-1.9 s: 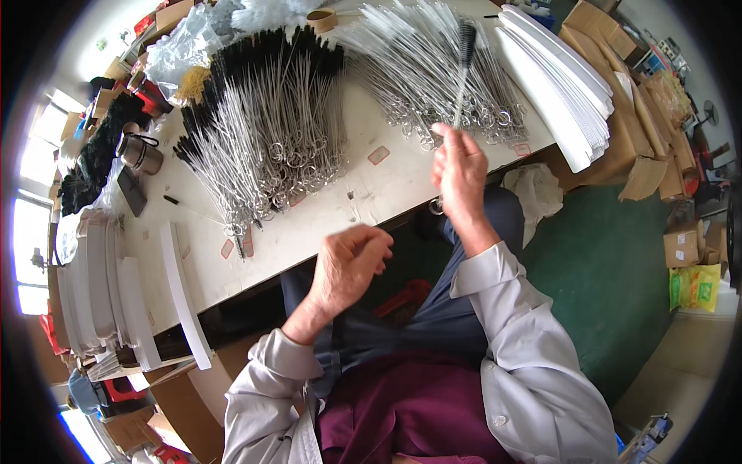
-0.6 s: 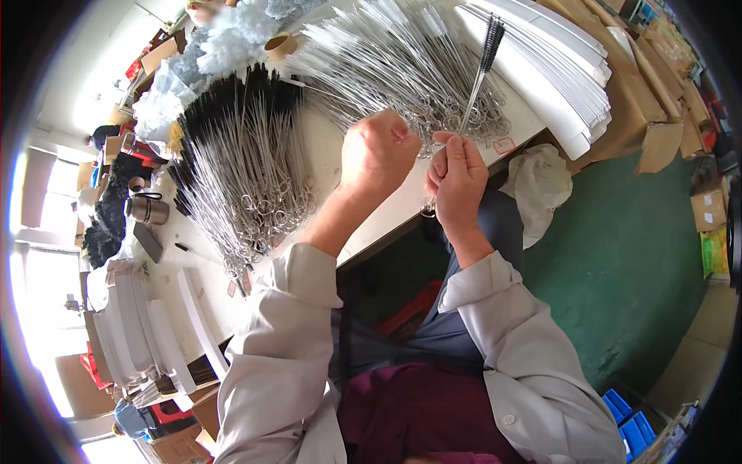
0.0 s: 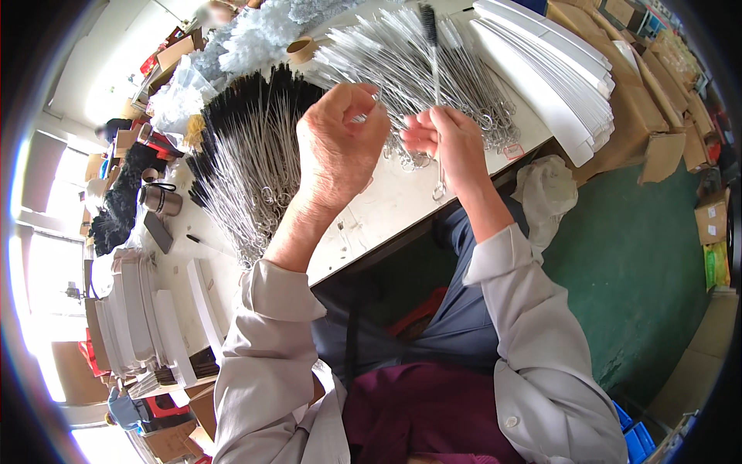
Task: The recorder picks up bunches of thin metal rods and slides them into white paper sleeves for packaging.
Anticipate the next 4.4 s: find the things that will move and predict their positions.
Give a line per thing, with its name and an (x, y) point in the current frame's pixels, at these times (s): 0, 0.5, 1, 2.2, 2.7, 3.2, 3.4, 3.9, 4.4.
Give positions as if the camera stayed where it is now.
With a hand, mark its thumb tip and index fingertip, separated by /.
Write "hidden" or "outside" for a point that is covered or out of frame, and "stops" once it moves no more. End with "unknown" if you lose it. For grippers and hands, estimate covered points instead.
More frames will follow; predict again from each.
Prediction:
bunch of black-bristled wire brushes: (438, 102) (438, 90) (355, 134) (330, 268) (336, 271) (331, 284) (324, 303) (331, 328) (334, 327)
bunch of white-bristled wire brushes: (380, 114) (298, 95) (284, 205) (305, 266) (324, 267) (321, 282) (312, 301) (321, 330) (328, 328)
left hand: (382, 109)/(377, 109) (195, 74)/(217, 64) (165, 160)/(188, 157) (246, 246)/(243, 243) (228, 291)/(211, 286) (206, 306)/(214, 307) (190, 300)/(211, 288) (202, 284)/(209, 269) (204, 288)/(217, 273)
right hand: (438, 104)/(423, 117) (431, 94)/(418, 100) (363, 154)/(351, 165) (346, 281)/(341, 288) (352, 288)/(349, 289) (350, 298)/(353, 301) (343, 312)/(350, 319) (352, 337)/(364, 344) (355, 335)/(367, 348)

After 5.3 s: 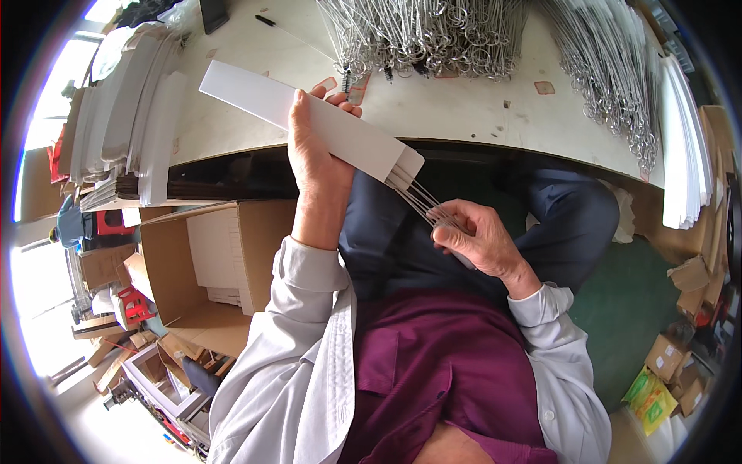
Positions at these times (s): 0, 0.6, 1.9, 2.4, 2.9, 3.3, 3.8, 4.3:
bunch of white-bristled wire brushes: (420, 206) hidden (468, 207) (465, 212) (470, 214) (465, 215) (460, 210) (454, 206)
long white paper sleeve box: (315, 121) (366, 135) (403, 227) (398, 232) (399, 233) (397, 235) (401, 239) (423, 229)
left hand: (297, 93)/(323, 89) (361, 122)/(390, 122) (425, 232)/(429, 190) (428, 235)/(436, 194) (428, 234)/(436, 194) (429, 238)/(435, 198) (432, 246)/(434, 204) (435, 239)/(428, 200)
right hand: (435, 228)/(434, 225) (422, 192)/(428, 190) (481, 183)/(477, 176) (471, 187)/(471, 185) (484, 187)/(485, 183) (468, 190)/(470, 187) (453, 212)/(456, 176) (455, 229)/(466, 196)

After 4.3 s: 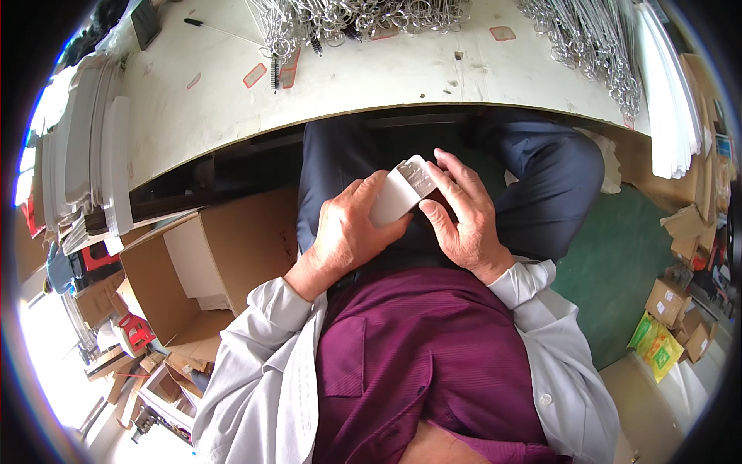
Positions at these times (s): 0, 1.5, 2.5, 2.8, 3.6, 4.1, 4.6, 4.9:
long white paper sleeve box: (377, 211) (395, 206) (402, 205) (402, 204) (353, 217) (109, 182) (108, 166) (108, 166)
left hand: (402, 214)/(388, 173) (415, 210)/(399, 166) (414, 211)/(401, 173) (414, 209)/(399, 169) (369, 227)/(362, 203) (146, 164)/(139, 164) (141, 141)/(130, 134) (211, 105)/(206, 96)
right hand: (420, 201)/(428, 164) (417, 190)/(413, 179) (419, 180)/(420, 186) (409, 197)/(409, 168) (432, 150)/(427, 120) (454, 66)/(454, 58) (440, 72)/(438, 64) (556, 76)/(563, 69)

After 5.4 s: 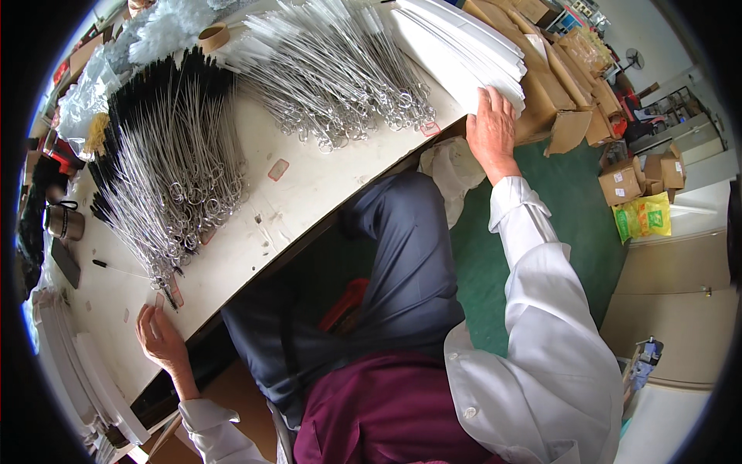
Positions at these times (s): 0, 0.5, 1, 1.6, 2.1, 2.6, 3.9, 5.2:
long white paper sleeve box: (446, 56) (446, 56) (447, 56) (458, 60) (247, 235) (224, 290) (240, 313) (232, 283)
left hand: (156, 312)/(150, 308) (156, 313)/(151, 309) (156, 314)/(151, 309) (155, 314)/(151, 309) (237, 342)/(219, 327) (278, 280)/(252, 231) (275, 299)/(254, 265) (249, 302)/(216, 266)
right hand: (471, 116)/(481, 88) (476, 114)/(483, 87) (481, 114)/(487, 88) (498, 103)/(505, 80) (363, 225)/(329, 192) (304, 258)/(270, 240) (296, 256)/(294, 267) (291, 260)/(260, 230)

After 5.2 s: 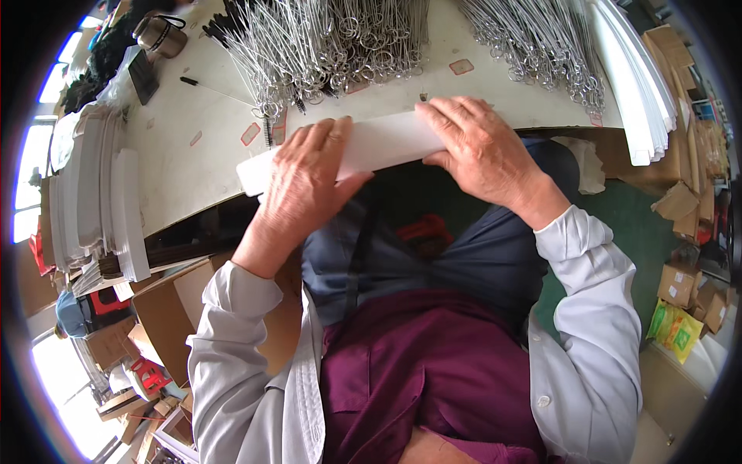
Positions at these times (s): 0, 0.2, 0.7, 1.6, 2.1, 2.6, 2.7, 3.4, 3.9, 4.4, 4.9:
long white paper sleeve box: (354, 147) (361, 129) (366, 137) (375, 150) (349, 219) (360, 230) (368, 224) (379, 237) (384, 235) (391, 237) (390, 239)
left hand: (362, 175)/(351, 120) (361, 155)/(346, 106) (369, 155)/(351, 116) (286, 195)/(285, 156) (377, 222)/(362, 176) (385, 235)/(372, 183) (390, 233)/(378, 179) (399, 237)/(384, 210) (407, 233)/(382, 204) (408, 241)/(387, 206) (404, 244)/(386, 214)
right hand: (432, 156)/(422, 109) (435, 133)/(415, 93) (435, 140)/(419, 104) (464, 138)/(463, 98) (411, 187)/(402, 154) (409, 205)/(408, 196) (405, 209)/(402, 205) (394, 231)/(392, 221) (396, 228)/(394, 211) (398, 216)/(400, 215) (400, 215)/(404, 223)

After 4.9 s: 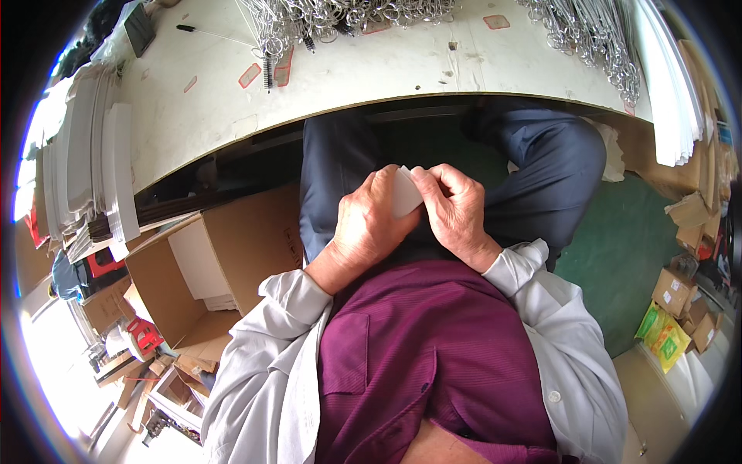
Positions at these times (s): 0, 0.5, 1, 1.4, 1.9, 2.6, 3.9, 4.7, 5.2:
long white paper sleeve box: (401, 197) (396, 195) (357, 198) (196, 164) (176, 124) stops
bunch of black-bristled wire brushes: hidden hidden hidden hidden (247, 29) (236, 25) (152, 95) (484, 7) (612, 62)
left hand: (414, 204)/(398, 170) (409, 201)/(393, 162) (388, 212)/(365, 164) (219, 125)/(193, 127) (260, 51)/(253, 56) (259, 58)/(253, 64) (131, 155)/(145, 158) (343, 87)/(348, 116) (477, 111)/(477, 123)
right hand: (414, 173)/(417, 181) (401, 201)/(402, 163) (423, 154)/(419, 129) (461, 61)/(464, 51) (466, 60)/(467, 55) (466, 63)/(467, 56) (268, 62)/(267, 32) outside (608, 65)/(576, 44)

